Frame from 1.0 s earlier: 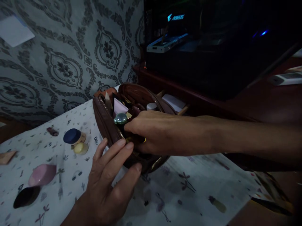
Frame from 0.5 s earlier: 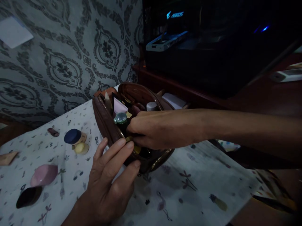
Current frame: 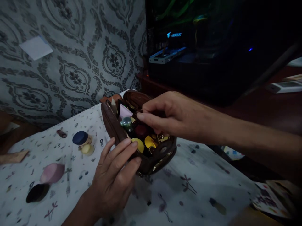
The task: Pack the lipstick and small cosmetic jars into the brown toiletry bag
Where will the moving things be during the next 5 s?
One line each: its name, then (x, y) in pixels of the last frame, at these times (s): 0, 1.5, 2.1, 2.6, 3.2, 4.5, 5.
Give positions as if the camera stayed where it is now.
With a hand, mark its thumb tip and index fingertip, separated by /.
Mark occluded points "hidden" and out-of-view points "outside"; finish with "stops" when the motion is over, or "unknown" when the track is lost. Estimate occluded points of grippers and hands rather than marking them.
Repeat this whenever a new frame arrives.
cream jar with dark blue lid: (82, 139) (82, 139) (82, 139) (74, 142) (82, 166) (94, 172) (91, 176)
left hand: (128, 167)/(139, 163) (88, 162)/(89, 149) (83, 140)/(78, 132) (79, 140)/(73, 134) (79, 167)/(77, 160) (86, 175)/(88, 172) (83, 182)/(87, 177)
right hand: (136, 116)/(150, 131) (87, 173)/(92, 179) (91, 177)/(93, 183) (90, 178)/(92, 183) (91, 179)/(87, 168) (83, 189)/(82, 173) (80, 198)/(79, 178)

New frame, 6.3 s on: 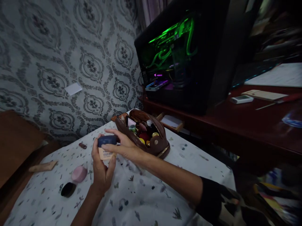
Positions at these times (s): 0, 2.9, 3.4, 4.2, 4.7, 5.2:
cream jar with dark blue lid: (107, 148) (142, 108) (136, 115) (130, 120) (127, 119) (126, 118)
left hand: (113, 153)/(95, 138) (137, 129)/(135, 122) (134, 130)/(131, 123) (134, 130)/(127, 128) stops
right hand: (101, 146)/(102, 132) (141, 103)/(143, 103) (133, 116)/(138, 108) (131, 126)/(131, 117) (125, 121)/(127, 117) (126, 120)/(125, 119)

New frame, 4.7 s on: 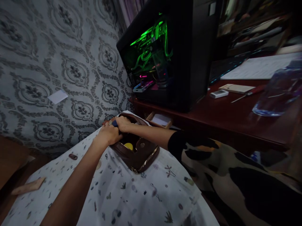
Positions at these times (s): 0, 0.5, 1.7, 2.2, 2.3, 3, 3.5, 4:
left hand: (122, 135)/(115, 134) (123, 134)/(116, 133) (123, 126)/(120, 124) (91, 148)/(93, 145) (84, 157)/(87, 153) (93, 172)/(93, 163) (75, 180)/(75, 178) (79, 178)/(80, 177)

